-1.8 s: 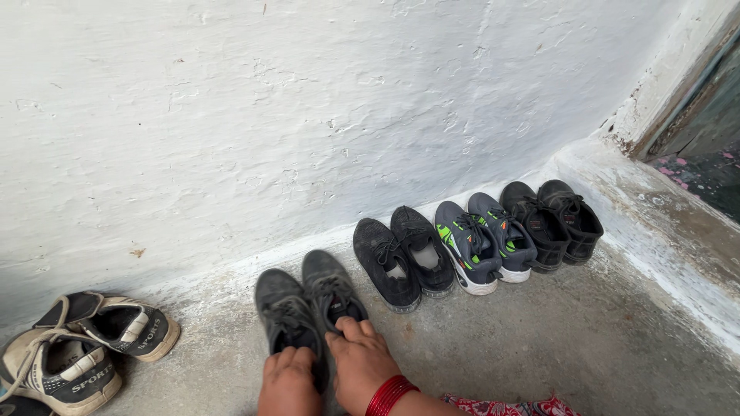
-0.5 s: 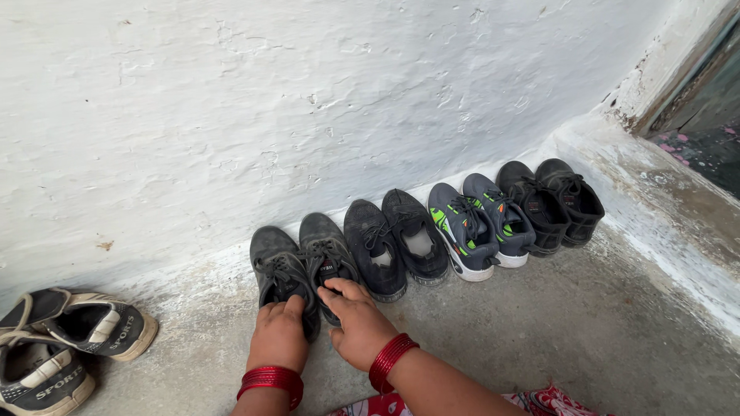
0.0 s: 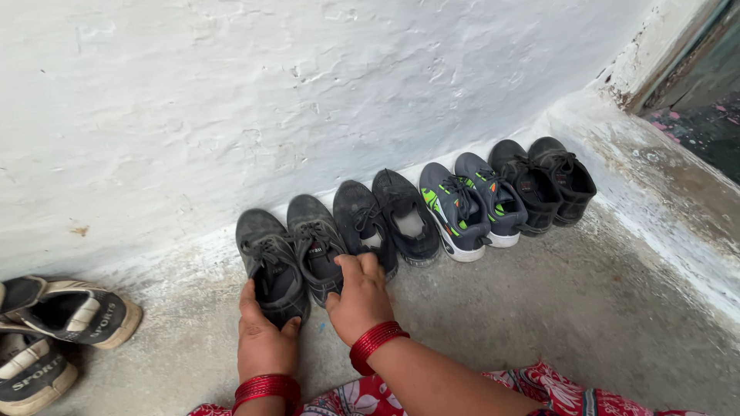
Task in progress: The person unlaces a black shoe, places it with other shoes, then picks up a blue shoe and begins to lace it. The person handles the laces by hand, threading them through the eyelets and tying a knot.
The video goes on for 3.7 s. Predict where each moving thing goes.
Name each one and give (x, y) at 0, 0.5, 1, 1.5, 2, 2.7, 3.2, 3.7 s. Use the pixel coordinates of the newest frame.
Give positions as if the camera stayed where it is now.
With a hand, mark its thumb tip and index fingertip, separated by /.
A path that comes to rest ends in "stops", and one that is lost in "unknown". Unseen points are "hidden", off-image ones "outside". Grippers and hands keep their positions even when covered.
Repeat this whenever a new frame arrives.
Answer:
dusty black lace-up shoe: (272, 265) (273, 267) (268, 265) (264, 269) (259, 278) stops
left hand: (297, 320)/(247, 282) (289, 326)/(244, 298) (323, 335)/(286, 311) (276, 344)/(276, 309) (196, 375)/(191, 341) outside outside (122, 414)/(106, 404)
right hand: (332, 295)/(339, 257) (323, 311)/(331, 264) (305, 323)/(292, 294) (297, 342)/(281, 304) (247, 404)/(224, 349) outside/(198, 367) outside/(214, 357) outside/(222, 357)

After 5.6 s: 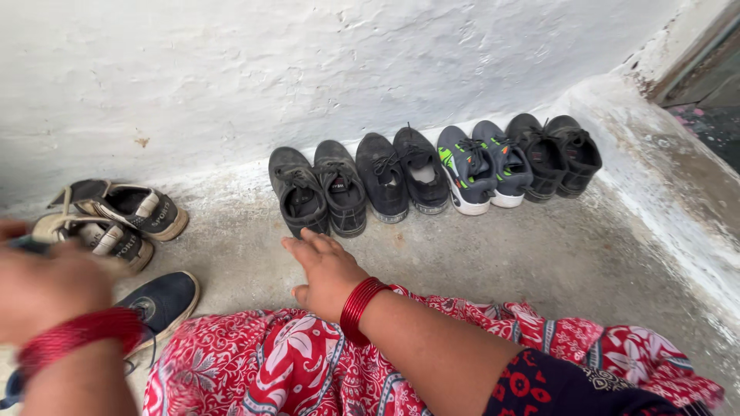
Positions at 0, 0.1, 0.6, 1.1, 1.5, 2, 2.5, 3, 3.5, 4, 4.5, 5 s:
navy sneaker with pink stripes: (46, 251) (126, 227) (299, 243) (305, 261) (327, 282) (323, 269) (328, 263) (321, 272) stops
dark blue shoelace: hidden hidden hidden hidden hidden hidden (327, 277) (298, 250) (304, 270) (312, 274) (315, 269) (275, 250)
left hand: (82, 256)/(34, 241) (154, 231)/(115, 214) (355, 283)/(353, 270) (277, 270)/(287, 253) (277, 282)/(280, 270) (305, 290)/(311, 272) (326, 287)/(317, 285) (282, 221)/(295, 233) (286, 265)/(290, 267) (304, 284)/(307, 259) (310, 277)/(310, 266) (214, 220)/(231, 234)
right hand: (299, 292)/(289, 237) (306, 280)/(303, 225) (364, 275)/(355, 248) (343, 283)/(350, 258) (375, 262)/(365, 250) (344, 278)/(335, 264) (347, 281)/(342, 266) (338, 294)/(334, 276) (313, 295)/(328, 278) (326, 295)/(320, 283) (335, 298)/(320, 281) (344, 290)/(333, 279)

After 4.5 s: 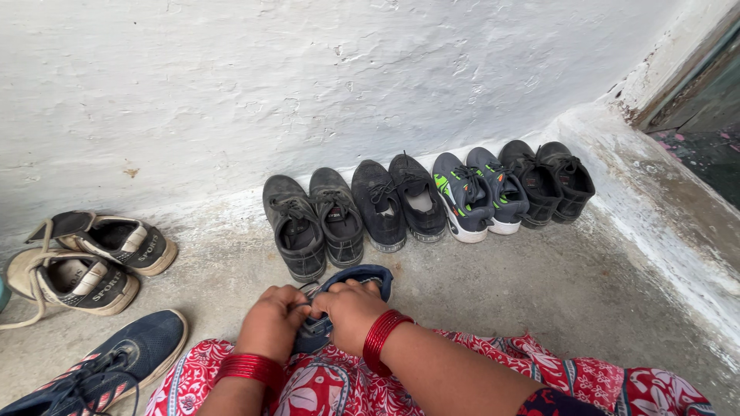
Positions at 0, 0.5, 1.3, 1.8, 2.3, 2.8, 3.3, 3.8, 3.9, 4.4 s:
navy sneaker with pink stripes: (319, 314) (316, 311) (320, 309) (337, 305) (325, 308) (309, 309) (325, 315) stops
dark blue shoelace: (310, 303) (266, 289) (313, 295) (375, 255) (305, 309) (242, 290) (297, 263) (300, 268) (310, 246) (296, 235)
left hand: (304, 312)/(304, 300) (199, 260)/(218, 274) (289, 297)/(294, 285) (298, 318)/(312, 301) (295, 303)/(299, 300) (186, 271)/(188, 264) (274, 281)/(279, 270) (290, 274)/(294, 272) (286, 273)/(293, 274) (280, 250)/(289, 255)
right hand: (332, 336)/(316, 318) (342, 327)/(329, 316) (325, 302)/(324, 297) (422, 193)/(422, 183) (341, 303)/(347, 283) (362, 299)/(353, 285) (323, 312)/(315, 261) (319, 260)/(313, 267) (337, 233)/(328, 242) (299, 291)/(294, 271)

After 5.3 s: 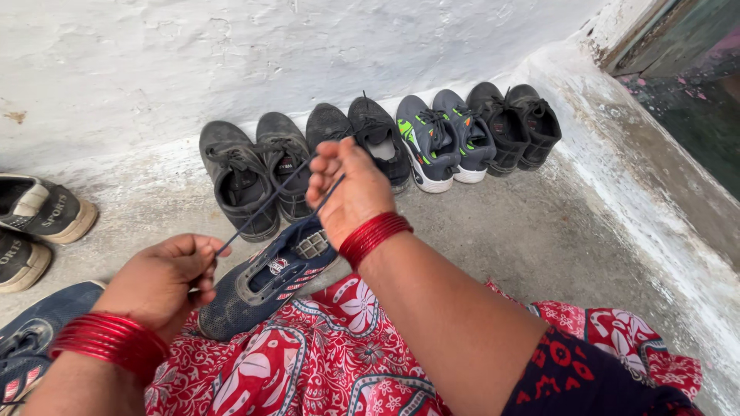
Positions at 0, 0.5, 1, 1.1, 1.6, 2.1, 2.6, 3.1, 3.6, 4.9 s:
dark blue shoelace: (275, 194) (244, 207) (266, 206) (265, 205) (273, 197) (240, 252) (225, 232) (190, 235) (145, 240) (234, 257)
left hand: (208, 249)/(224, 252) (219, 252)/(219, 219) (210, 237)/(229, 241) (205, 245)/(224, 246) (190, 262)/(204, 257) (161, 245)/(176, 258) (123, 235)/(96, 220) (148, 225)/(144, 226) (35, 223)/(27, 221) (228, 254)/(228, 253)
right hand: (348, 141)/(328, 152) (269, 169)/(261, 185) (324, 140)/(314, 163) (334, 139)/(324, 161) (355, 135)/(341, 144) (282, 171)/(274, 176) (232, 238)/(226, 251) (243, 236)/(242, 242) (274, 214)/(271, 220) (280, 285)/(295, 282)

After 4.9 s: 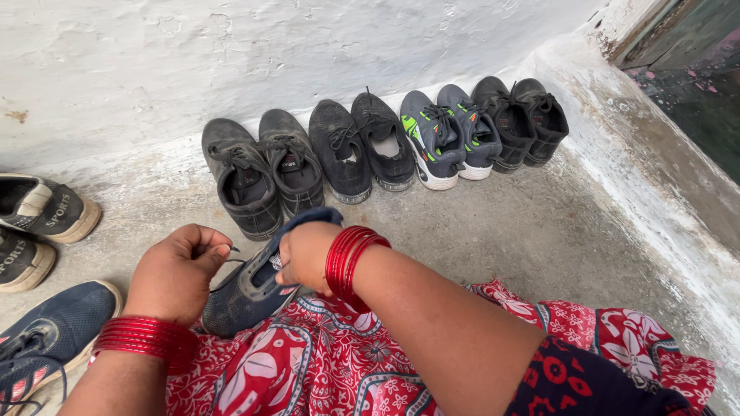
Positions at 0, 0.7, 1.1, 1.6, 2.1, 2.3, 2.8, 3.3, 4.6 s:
navy sneaker with pink stripes: (261, 278) (239, 272) (290, 315) (296, 322) (286, 321) (294, 317) (299, 299) (303, 298) (306, 296)
dark blue shoelace: (232, 254) (204, 236) (222, 271) (236, 269) (233, 297) (228, 296) (211, 276) (214, 276) (218, 274)
left hand: (227, 251)/(226, 250) (199, 234)/(207, 232) (216, 251)/(226, 244) (244, 275)/(252, 268) (256, 300)/(262, 295) (250, 304)/(257, 297) (276, 300)/(276, 296) (280, 300)/(277, 295) (285, 312)/(287, 300)
right hand: (279, 282)/(295, 278) (255, 247)/(278, 232) (290, 283)/(294, 273) (277, 292)/(280, 275) (276, 310)/(285, 279) (287, 293)/(297, 275) (300, 275)/(310, 268) (309, 299)/(311, 291) (307, 286)/(290, 285)

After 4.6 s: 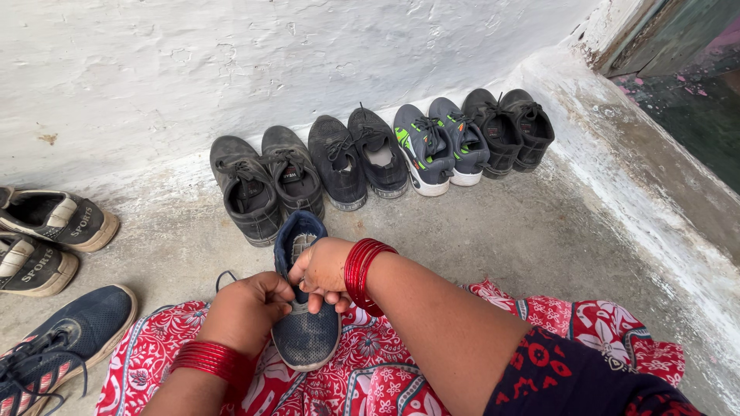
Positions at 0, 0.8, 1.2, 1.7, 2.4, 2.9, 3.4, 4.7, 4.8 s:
dark blue shoelace: (225, 275) (224, 275) (224, 275) (287, 298) (289, 297) (287, 291) (286, 271) (280, 293) (252, 300)
left hand: (286, 309)/(288, 299) (281, 295)/(278, 277) (289, 311)/(294, 260) (288, 306)/(288, 291) (287, 309)/(289, 291) (281, 303)/(284, 286) (277, 260)/(282, 255) (261, 265)/(261, 263) (207, 250)/(204, 249)
right hand: (306, 286)/(291, 286) (307, 291)/(293, 293) (308, 296)/(294, 299) (311, 306)/(311, 305) (302, 302)/(310, 305) (301, 275)/(314, 290) (292, 255)/(288, 255) (309, 280)/(313, 259) (306, 281)/(304, 259)

